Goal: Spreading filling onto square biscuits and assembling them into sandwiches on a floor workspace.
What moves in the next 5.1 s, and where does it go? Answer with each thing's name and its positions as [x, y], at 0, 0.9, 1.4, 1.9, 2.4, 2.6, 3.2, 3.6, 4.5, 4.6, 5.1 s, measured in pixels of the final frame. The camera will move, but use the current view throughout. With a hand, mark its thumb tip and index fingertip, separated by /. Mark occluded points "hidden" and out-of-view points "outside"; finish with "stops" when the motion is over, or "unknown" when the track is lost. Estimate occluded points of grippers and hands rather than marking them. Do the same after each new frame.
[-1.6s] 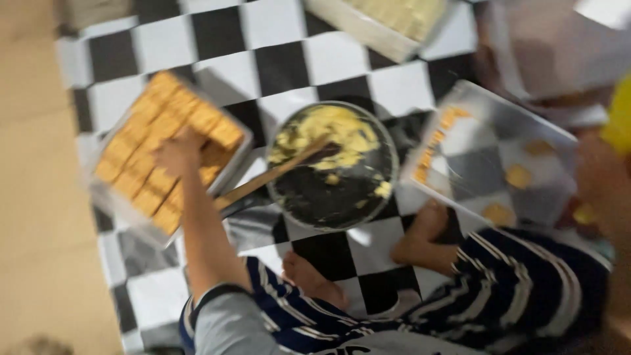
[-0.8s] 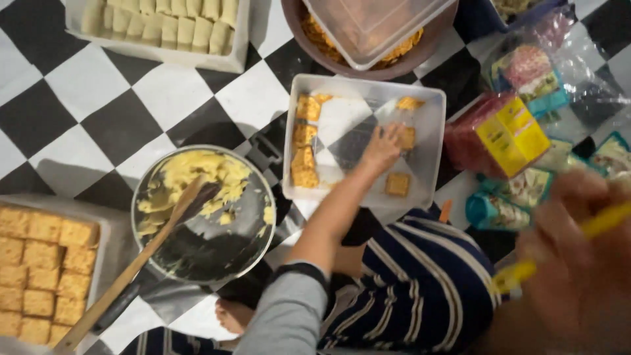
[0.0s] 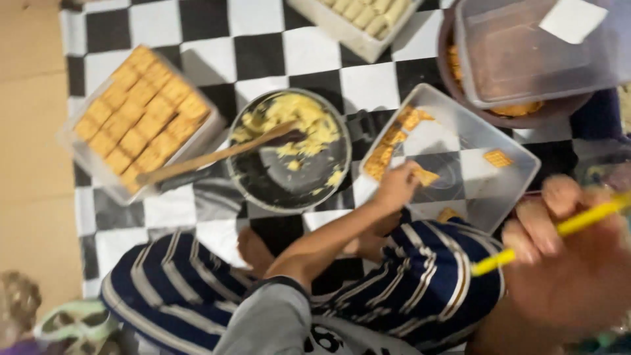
yellow plastic spatula: [582, 221] [350, 119] [364, 131] [323, 153] [295, 169] [309, 140] [316, 160] [303, 161] [286, 160] [286, 158] [279, 164]
square biscuit: [424, 177] [205, 187] [211, 174] [204, 171] [185, 172] [187, 176] [205, 172] [199, 170] [179, 164] [177, 164] [182, 168]
left hand: [416, 178]/[416, 171] [226, 181]/[227, 181] [234, 177]/[235, 177] [229, 176]/[228, 176] [213, 174]/[214, 174] [215, 175]/[216, 175] [230, 171]/[232, 169] [225, 172]/[226, 170] [205, 170]/[204, 169] stops
right hand: [607, 219]/[601, 206] [355, 120]/[358, 120] [352, 136]/[358, 137] [324, 150]/[328, 150] [301, 167]/[306, 170] [319, 142]/[320, 144] [307, 159]/[311, 159] [308, 163]/[315, 161] [289, 160]/[292, 154] [289, 159]/[295, 157] [282, 160]/[291, 164]

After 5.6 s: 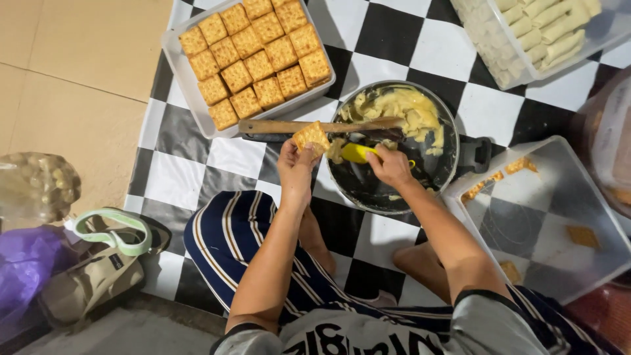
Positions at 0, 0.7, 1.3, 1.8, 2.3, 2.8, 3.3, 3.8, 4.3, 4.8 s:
yellow plastic spatula: [365, 155] [355, 162] [346, 155] [373, 134] [365, 171] [430, 166] [447, 182] [414, 202] [401, 170] [404, 166]
square biscuit: [311, 139] [311, 146] [307, 155] [320, 144] [351, 149] [360, 159] [355, 158] [347, 151] [360, 153] [361, 159]
left hand: [308, 143]/[306, 139] [311, 153]/[307, 145] [304, 161]/[301, 159] [322, 150]/[319, 135] [355, 170]/[361, 142] [351, 181]/[361, 141] [344, 181]/[349, 144] [338, 173]/[339, 135] [349, 173]/[355, 138] [348, 182]/[357, 145]
right hand: [367, 153]/[377, 155] [361, 169]/[364, 170] [348, 153]/[351, 161] [374, 141]/[379, 149] [381, 193]/[379, 179] [427, 199]/[427, 196] [455, 184]/[460, 187] [418, 202]/[427, 210] [407, 185]/[410, 180] [410, 187]/[410, 192]

